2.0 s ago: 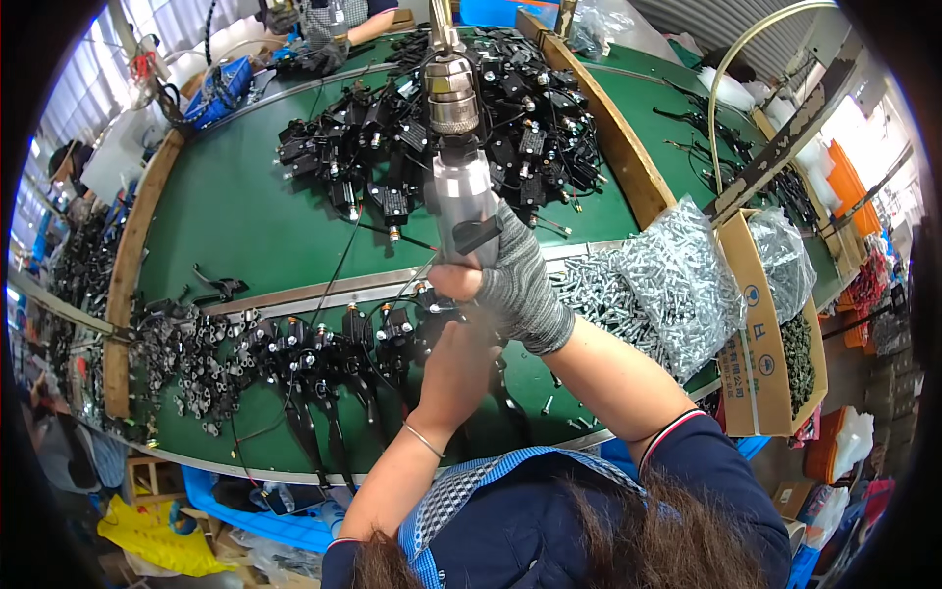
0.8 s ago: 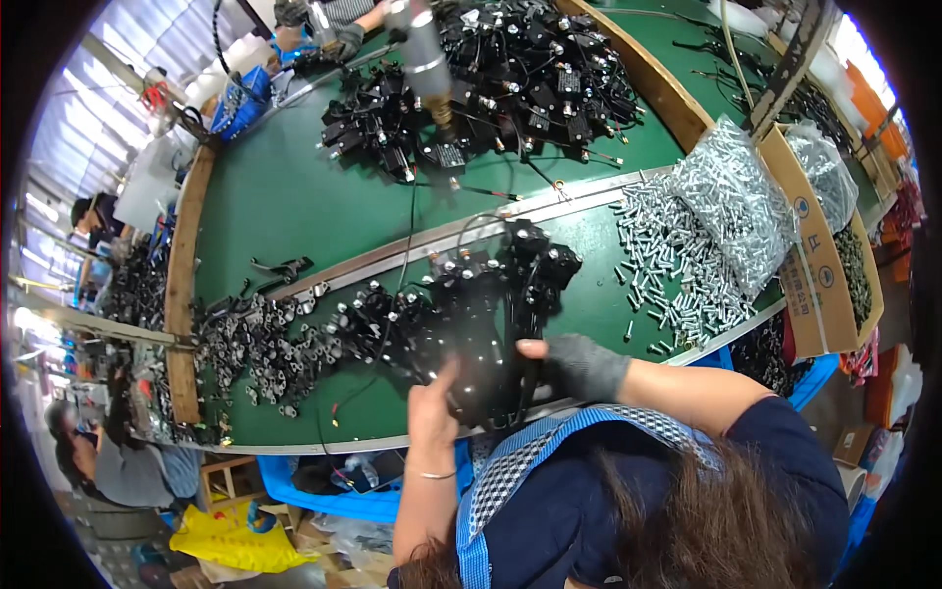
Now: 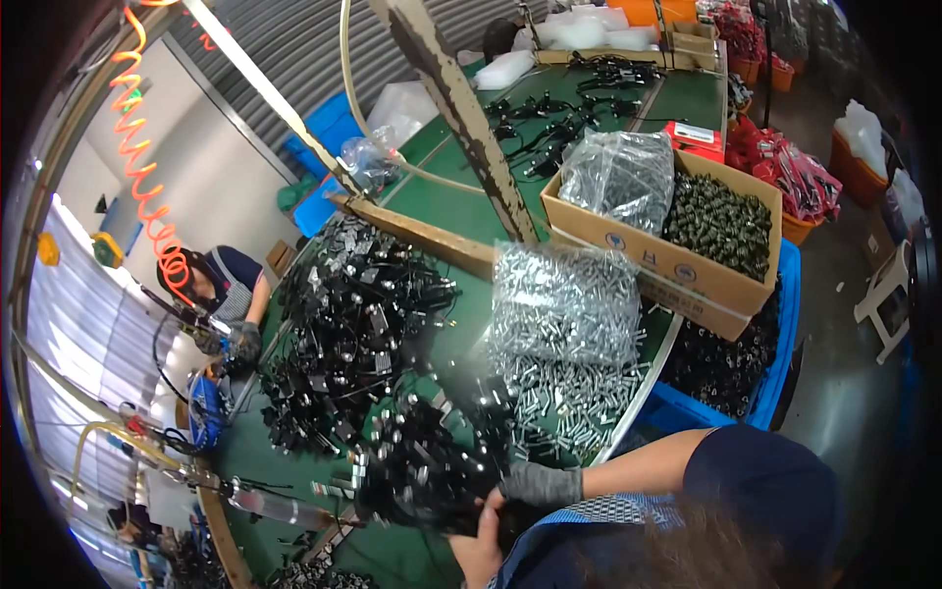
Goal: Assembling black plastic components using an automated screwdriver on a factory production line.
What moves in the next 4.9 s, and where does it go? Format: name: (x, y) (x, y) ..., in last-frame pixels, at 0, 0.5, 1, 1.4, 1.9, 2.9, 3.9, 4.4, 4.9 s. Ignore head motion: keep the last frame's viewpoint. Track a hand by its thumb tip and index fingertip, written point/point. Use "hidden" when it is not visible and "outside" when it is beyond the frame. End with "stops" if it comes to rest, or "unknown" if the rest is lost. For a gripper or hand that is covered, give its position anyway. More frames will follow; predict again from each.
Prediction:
large bunch of black brake levers: (427, 464) (401, 168) hidden hidden hidden hidden hidden hidden hidden
bunch of black brake levers: hidden hidden hidden (318, 404) (331, 441) (358, 452) (367, 479) (353, 501) (381, 517)
bunch of black brake levers: hidden hidden hidden hidden (357, 411) (388, 415) (389, 431) (397, 432) (448, 467)
left hand: (484, 509)/(482, 500) (400, 202)/(375, 198) (283, 414)/(280, 416) (286, 391)/(283, 409) (312, 422)/(314, 424) (332, 418)/(305, 422) (331, 426)/(329, 432) (341, 467)/(336, 458) (454, 544)/(461, 536)
right hand: (494, 513)/(488, 514) (431, 191)/(410, 202) (343, 331)/(344, 330) (298, 360)/(309, 353) (313, 418)/(323, 404) (317, 399)/(333, 376) (342, 413)/(339, 401) (342, 375)/(344, 374) (488, 526)/(478, 514)

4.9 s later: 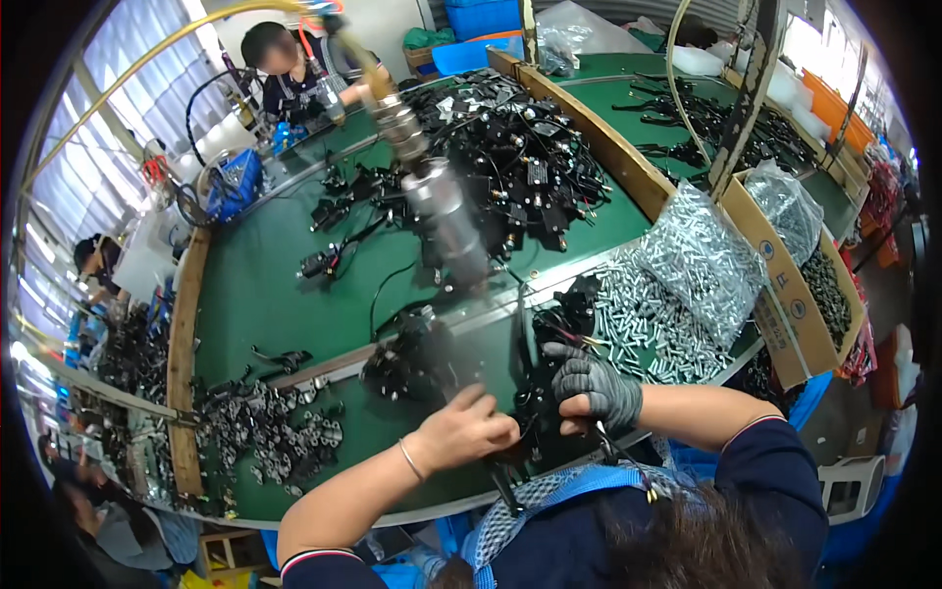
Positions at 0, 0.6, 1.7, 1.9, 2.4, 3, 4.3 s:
bunch of black brake levers: (430, 368) (440, 400) (395, 427) (401, 396) (413, 379) (417, 388) (407, 396)
black brake lever: hidden (461, 374) (384, 288) (423, 295) stops
left hand: (498, 435)/(514, 429) (418, 407)/(400, 396) (409, 456)/(393, 445) (396, 430)/(377, 411) (406, 392)/(388, 385) (377, 377)/(373, 356) (455, 356)/(425, 319)
right hand: (558, 430)/(562, 411) (522, 398)/(511, 386) (397, 352)/(393, 334) (442, 422)/(428, 377) (444, 417)/(440, 364) (436, 438)/(427, 403) (497, 451)/(506, 429)

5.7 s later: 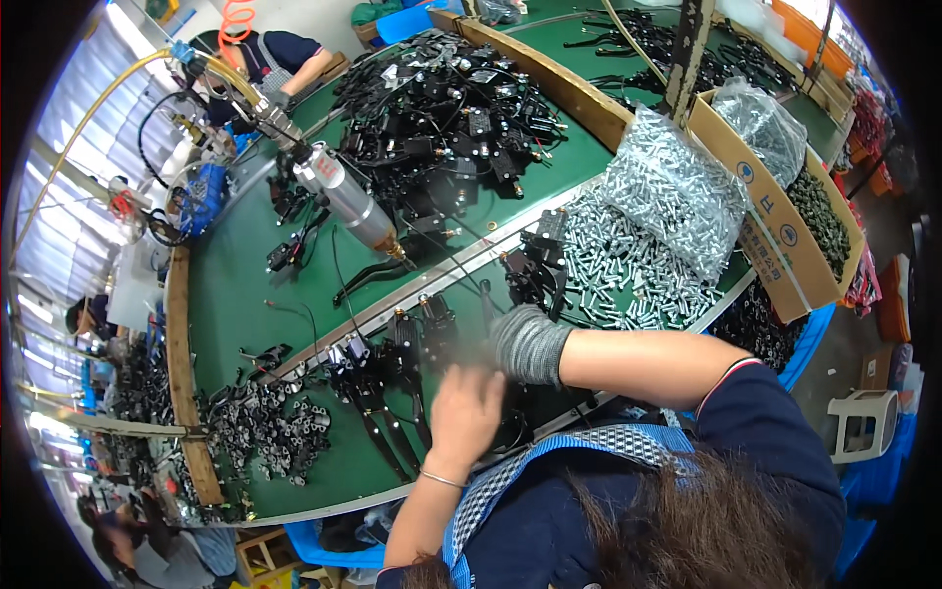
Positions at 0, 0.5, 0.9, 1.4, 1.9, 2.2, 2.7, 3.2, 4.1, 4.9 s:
bunch of black brake levers: (537, 280) (546, 300) (540, 291) (543, 278) (534, 281) (528, 304) (502, 315) stops
left hand: (502, 379)/(487, 376) (526, 422)/(523, 377) (504, 319)/(485, 282) (533, 285)/(541, 272) (439, 228)/(441, 242) (450, 205)/(468, 239) (362, 358)/(378, 373) (385, 445)/(393, 445) (348, 421)/(342, 423) (349, 448)/(340, 438)
right hand: (511, 360)/(505, 351) (581, 357)/(581, 327) (533, 399)/(537, 385) (558, 365)/(571, 330) (563, 323)/(559, 311) (560, 360)/(562, 306) (652, 302)/(650, 294) (618, 374)/(620, 365) (658, 326)/(659, 311) (650, 297)/(653, 292)

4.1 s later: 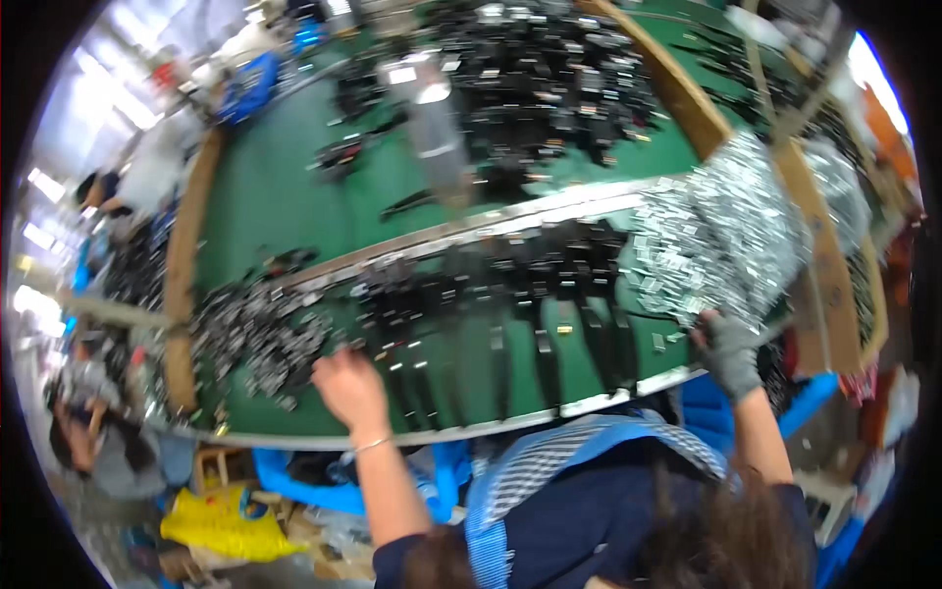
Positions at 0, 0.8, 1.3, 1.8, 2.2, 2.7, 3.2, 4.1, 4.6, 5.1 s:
silver pneumatic screwdriver: (434, 130) (434, 130) (434, 130) (434, 130) (434, 130) (434, 130) (434, 130) (434, 130) (373, 128) (294, 173)
small black clamp: hidden (341, 371) (349, 366) (465, 357) (469, 351) (448, 360) (344, 306) (354, 286) (355, 296) (360, 290)
silver screws: hidden (692, 302) (616, 283) (482, 348) (481, 338) (448, 357) (354, 296) (358, 282) hidden hidden
left hand: (354, 354)/(346, 355) (347, 384)/(340, 371) (360, 373)/(344, 366) (469, 366)/(454, 348) (474, 364)/(457, 347) (460, 371)/(450, 361) (348, 319)/(340, 305) (360, 300)/(351, 283) (356, 315)/(348, 303) (363, 308)/(351, 301)
right hand: (696, 334)/(700, 320) (695, 304)/(699, 300) (618, 287)/(618, 279) (484, 356)/(484, 345) (488, 341)/(484, 329) (460, 367)/(455, 353) (373, 287)/(383, 270) (414, 109)/(472, 28) (345, 165)/(370, 123) (269, 211)/(295, 157)

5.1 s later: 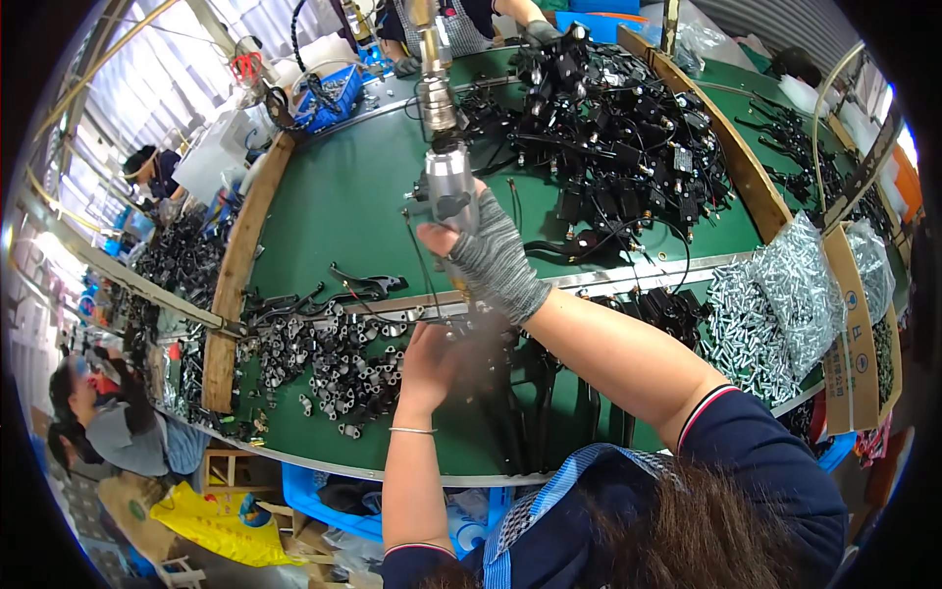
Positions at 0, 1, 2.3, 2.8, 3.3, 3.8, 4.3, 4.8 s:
silver pneumatic screwdriver: (453, 203) (408, 225) (593, 195) stops
small black clamp: hidden hidden (386, 394) (397, 400) (403, 414) (429, 415) (508, 409) (597, 386)
silver screws: hidden hidden hidden (741, 393) (722, 384) (698, 373) (667, 360) (625, 380)
left hand: (461, 345)/(449, 336) (475, 346)/(463, 333) (408, 399)/(393, 407) (408, 404)/(391, 394) (414, 405)/(393, 403) (445, 415)/(417, 408) (513, 415)/(499, 396) (602, 401)/(600, 381)
right hand: (418, 235)/(440, 185) (383, 253)/(404, 222) (757, 329)/(756, 321) (746, 402)/(745, 393) (708, 418)/(709, 404) (725, 352)/(729, 347) (678, 360)/(678, 355) (632, 385)/(640, 370)

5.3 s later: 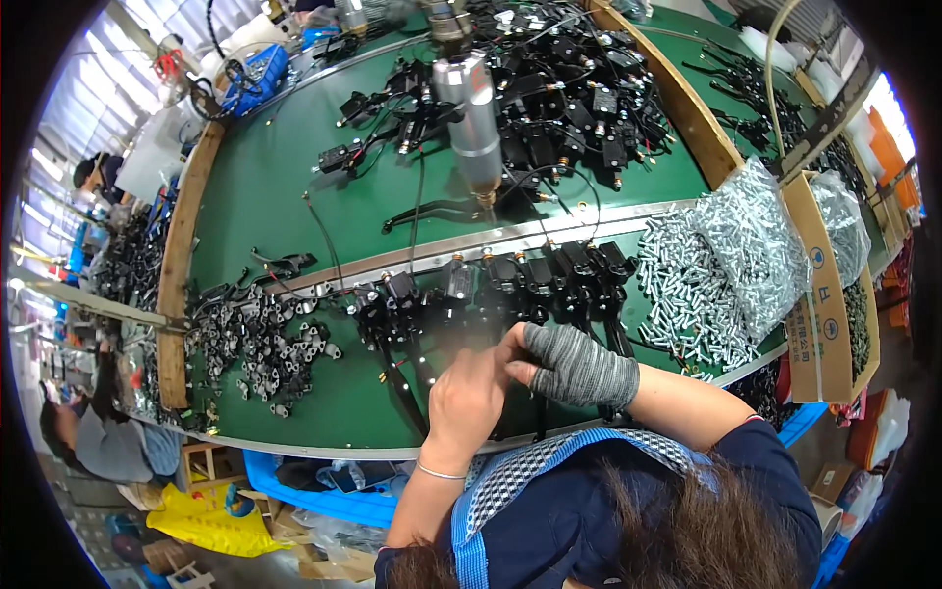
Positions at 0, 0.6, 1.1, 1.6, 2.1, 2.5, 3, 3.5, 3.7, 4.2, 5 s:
silver pneumatic screwdriver: (473, 125) (446, 144) (357, 157) (367, 160) (331, 184) (366, 156) (461, 156) stops
small black clamp: (490, 350) (401, 289) (402, 286) (401, 286) hidden hidden hidden hidden hidden hidden hidden
small black clamp: hidden hidden hidden hidden hidden hidden hidden (348, 369) (345, 389) stops
silver screws: (500, 350) (402, 289) hidden hidden hidden hidden hidden hidden hidden hidden hidden
left hand: (496, 368)/(500, 353) (404, 308)/(390, 293) (411, 307)/(394, 292) (412, 306)/(396, 292) (413, 305)/(394, 289) (401, 315)/(372, 285) (332, 364)/(326, 368) (346, 373)/(337, 359) (336, 401)/(329, 371) (360, 387)/(336, 375) (355, 392)/(343, 381)
right hand: (510, 372)/(509, 361) (402, 176)/(447, 105) (326, 189)/(355, 139) (333, 186)/(360, 154) (301, 213)/(325, 191) (368, 170)/(368, 128) (670, 239)/(669, 217) (652, 320)/(658, 312) (643, 321)/(652, 308) (635, 321)/(638, 310) (617, 321)/(616, 317)

